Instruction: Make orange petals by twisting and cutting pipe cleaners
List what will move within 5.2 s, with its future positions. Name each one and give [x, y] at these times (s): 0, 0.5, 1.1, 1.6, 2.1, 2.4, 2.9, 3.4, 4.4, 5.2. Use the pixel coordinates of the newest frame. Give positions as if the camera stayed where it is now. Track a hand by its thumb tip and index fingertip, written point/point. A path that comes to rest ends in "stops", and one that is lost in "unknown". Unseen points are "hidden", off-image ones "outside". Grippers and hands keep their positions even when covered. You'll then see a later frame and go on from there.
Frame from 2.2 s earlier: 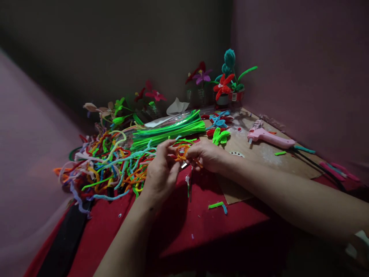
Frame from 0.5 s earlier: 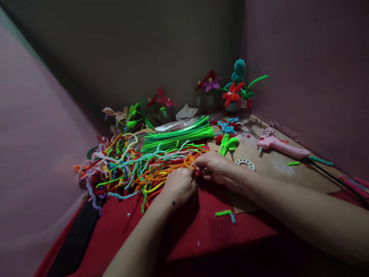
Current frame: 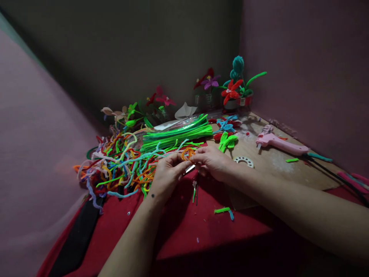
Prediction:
left hand: [194, 162]/[192, 162] [188, 162]/[188, 168] [192, 168]/[191, 173] [198, 170]/[198, 171] [198, 178]/[192, 182] [193, 161]/[193, 162] [193, 163]/[190, 163] [192, 160]/[192, 163] [188, 158]/[188, 158] [189, 159]/[186, 158]
right hand: [190, 161]/[196, 162] [193, 163]/[196, 164] [194, 165]/[197, 164] [192, 161]/[196, 161] [192, 162]/[198, 160] [192, 163]/[197, 163] [190, 156]/[191, 157] [189, 150]/[191, 155] [189, 149]/[194, 149] [194, 156]/[193, 159]

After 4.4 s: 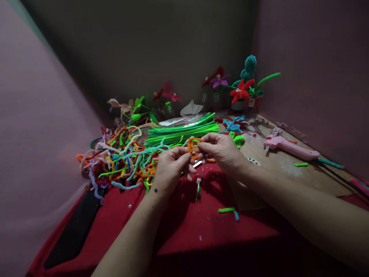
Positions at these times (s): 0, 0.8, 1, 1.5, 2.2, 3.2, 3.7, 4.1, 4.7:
right hand: [197, 144]/[202, 145] [202, 152]/[200, 155] [196, 154]/[199, 156] [194, 151]/[197, 153] [193, 156]/[196, 160] [197, 144]/[201, 149] [197, 150]/[199, 152] [195, 157]/[194, 154] [196, 156]/[197, 146]

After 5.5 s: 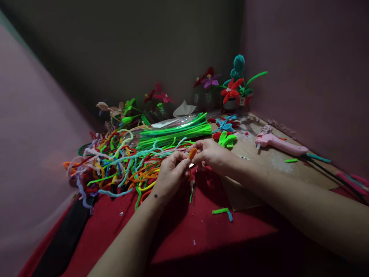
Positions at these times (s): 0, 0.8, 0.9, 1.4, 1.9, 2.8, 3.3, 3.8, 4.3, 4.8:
orange pipe cleaner petal: [192, 154] [186, 151] [187, 152] [192, 160] [192, 159] [181, 155] [181, 157] [181, 158] [187, 152] [186, 151]
left hand: [192, 159]/[191, 163] [189, 157]/[185, 161] [191, 157]/[187, 162] [194, 160]/[188, 161] [196, 163]/[192, 164] [184, 158]/[182, 154] [183, 157]/[181, 157] [185, 156]/[185, 157] [183, 160]/[184, 156] [183, 159]/[182, 152]
right hand: [193, 162]/[190, 155] [187, 160]/[187, 149] [187, 161]/[187, 152] [186, 151]/[190, 155] [189, 152]/[191, 157] [180, 161]/[188, 171] [183, 167]/[189, 173] [185, 168]/[189, 173] [186, 159]/[192, 166] [187, 161]/[189, 162]

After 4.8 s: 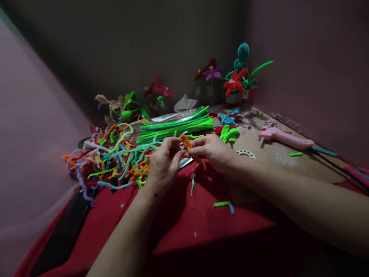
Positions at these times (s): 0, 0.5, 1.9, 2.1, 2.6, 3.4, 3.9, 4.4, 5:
orange pipe cleaner petal: [186, 144] [186, 145] [184, 147] [186, 149] [187, 148] [185, 147] [184, 145] [186, 145] [193, 138]
left hand: [183, 152]/[182, 145] [185, 154]/[180, 144] [184, 150]/[189, 148] [183, 151]/[189, 149] [185, 149]/[189, 147] [188, 151]/[188, 152] [187, 147]/[187, 151] [187, 150]/[184, 151] [194, 151]/[196, 156]
right hand: [188, 154]/[189, 155] [186, 153]/[191, 156] [190, 158]/[193, 164] [190, 158]/[192, 164] [190, 160]/[193, 164] [189, 159]/[194, 164] [185, 153]/[191, 159] [187, 142]/[192, 152] [189, 142]/[188, 144]

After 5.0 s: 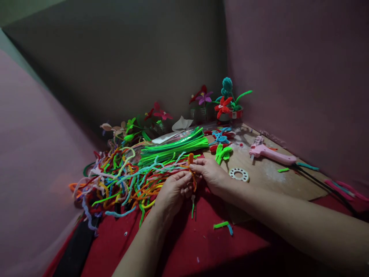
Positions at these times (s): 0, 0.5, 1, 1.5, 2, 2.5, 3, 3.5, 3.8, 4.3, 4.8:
orange pipe cleaner petal: [191, 162] [194, 161] [196, 159] [196, 154] [182, 167] [182, 169] [180, 173] [182, 173] [183, 172] [185, 173] [184, 176]
left hand: [193, 174]/[195, 179] [197, 175]/[195, 179] [199, 174]/[197, 177] [192, 177]/[189, 182] [183, 170]/[184, 172] [185, 172]/[185, 174] [186, 174]/[186, 175] [187, 173]/[187, 177] [186, 172]/[186, 176] [184, 173]/[186, 173] [180, 170]/[182, 172]
right hand: [187, 166]/[187, 167] [190, 165]/[190, 168] [191, 162]/[197, 166] [194, 157]/[197, 163] [186, 175]/[189, 176] [185, 174]/[189, 180] [187, 179]/[190, 181] [188, 177]/[191, 180] [186, 178]/[191, 182] [188, 182]/[193, 186] [186, 182]/[192, 187]

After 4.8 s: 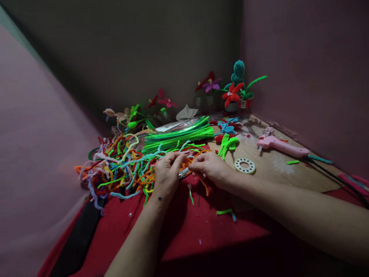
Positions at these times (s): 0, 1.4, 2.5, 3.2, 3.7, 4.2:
left hand: [184, 157]/[186, 159] [194, 164]/[188, 171] [189, 158]/[188, 160] [188, 167]/[190, 167] [189, 166]/[192, 164] [189, 160]/[190, 162]
right hand: [190, 169]/[196, 174] [190, 161]/[195, 166] [189, 164]/[196, 167] [192, 169]/[195, 169] [193, 171]/[196, 172] [196, 171]/[199, 172]

